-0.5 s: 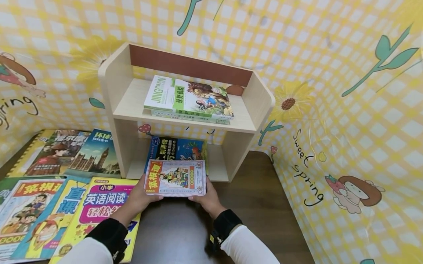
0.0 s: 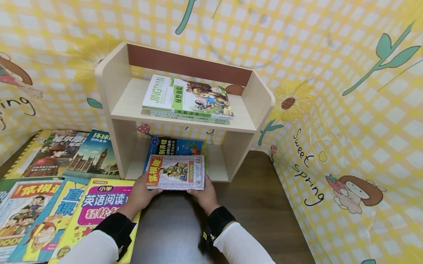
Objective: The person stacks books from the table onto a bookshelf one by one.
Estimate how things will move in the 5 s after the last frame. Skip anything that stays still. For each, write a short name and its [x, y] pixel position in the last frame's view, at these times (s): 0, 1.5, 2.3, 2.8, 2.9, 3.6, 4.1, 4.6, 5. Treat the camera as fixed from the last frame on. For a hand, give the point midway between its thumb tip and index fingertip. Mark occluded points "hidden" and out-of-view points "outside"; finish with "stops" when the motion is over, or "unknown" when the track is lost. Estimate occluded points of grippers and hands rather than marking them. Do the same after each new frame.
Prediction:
white book with red title banner: [176, 172] [175, 160] [175, 157] stops
left hand: [152, 178] [149, 168] [150, 164] [147, 164] [146, 165] [108, 188] [81, 213] stops
right hand: [188, 179] [190, 169] [189, 166] [187, 167] [186, 168] [181, 184] [176, 201] [175, 210] [176, 212]

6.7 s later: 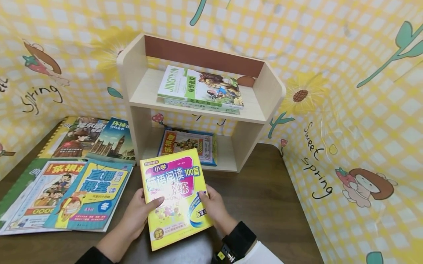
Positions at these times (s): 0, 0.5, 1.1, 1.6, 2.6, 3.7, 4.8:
yellow and pink workbook: [177, 197] [183, 210] [188, 210] [187, 211] [179, 197] [171, 170] [197, 112]
left hand: [150, 188] [138, 175] [155, 193] [157, 195] [144, 188] [132, 175] [162, 111]
right hand: [194, 186] [196, 191] [198, 189] [198, 190] [206, 174] [211, 183] [228, 128]

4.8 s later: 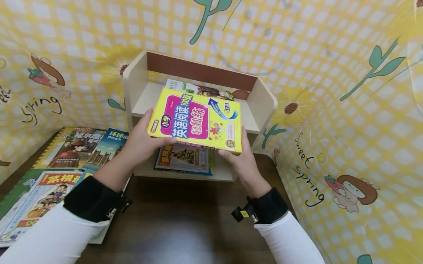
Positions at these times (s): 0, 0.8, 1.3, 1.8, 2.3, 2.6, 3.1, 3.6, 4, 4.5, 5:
yellow and pink workbook: [197, 121] [199, 105] [200, 99] [200, 96] stops
light blue book with yellow title panel: [81, 192] [81, 192] [81, 192] [81, 192] [81, 192] [81, 192] [81, 192] [81, 192] [80, 205] stops
left hand: [163, 120] [171, 106] [174, 102] [176, 98] [175, 97] [154, 101] [90, 162] [63, 201] [65, 214] [66, 205] [73, 201]
right hand: [226, 137] [227, 116] [218, 112] [220, 108] [220, 108] [227, 120] [196, 178] [167, 211] [159, 219] [165, 218] [170, 210]

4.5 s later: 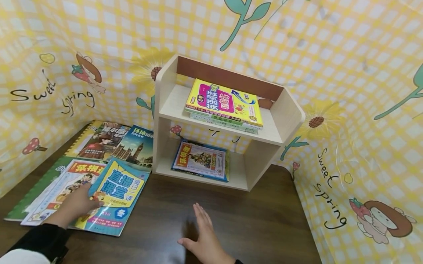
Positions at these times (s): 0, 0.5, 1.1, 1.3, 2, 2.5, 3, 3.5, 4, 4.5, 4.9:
light blue book with yellow title panel: [114, 196] [115, 196] [170, 197] [176, 195] [187, 213] [194, 216] [193, 216] [193, 210] [193, 204] [191, 192] [191, 195]
left hand: [91, 194] [99, 190] [151, 198] [158, 198] [151, 187] [163, 196] [161, 201] [161, 200] [161, 198] [158, 191] [157, 194]
right hand: [181, 218] [187, 211] [182, 201] [189, 199] [202, 202] [204, 202] [206, 200] [210, 192] [217, 181] [217, 186] [208, 200]

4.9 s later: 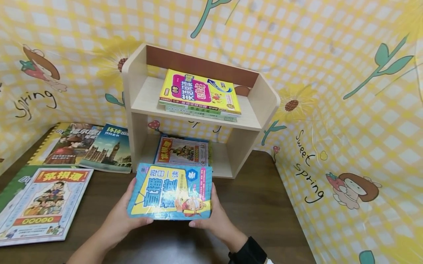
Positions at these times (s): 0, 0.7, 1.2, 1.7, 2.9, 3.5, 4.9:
light blue book with yellow title panel: [172, 192] [180, 185] [180, 171] [181, 165] [183, 151] stops
left hand: [138, 194] [151, 189] [156, 174] [157, 170] [157, 158] [156, 159] [21, 208]
right hand: [192, 194] [194, 191] [192, 179] [196, 175] [194, 162] [195, 162] [168, 222]

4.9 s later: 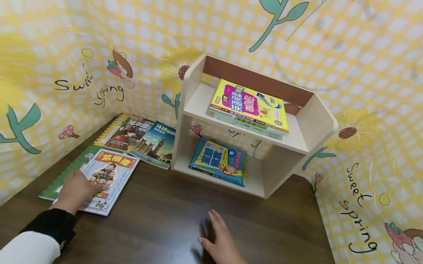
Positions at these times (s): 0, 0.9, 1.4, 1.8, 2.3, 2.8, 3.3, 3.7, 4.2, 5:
white book with red title banner: [100, 180] [102, 178] [103, 178] [104, 179] [138, 192] [187, 208] [198, 203] [202, 208] [208, 224] [209, 217]
left hand: [88, 178] [83, 180] [79, 182] [85, 176] [122, 188] [169, 204] [180, 202] [179, 199] stops
right hand: [197, 223] [201, 225] [205, 224] [205, 224] [203, 218] [200, 212] [212, 210] [219, 208] [226, 212] [231, 200]

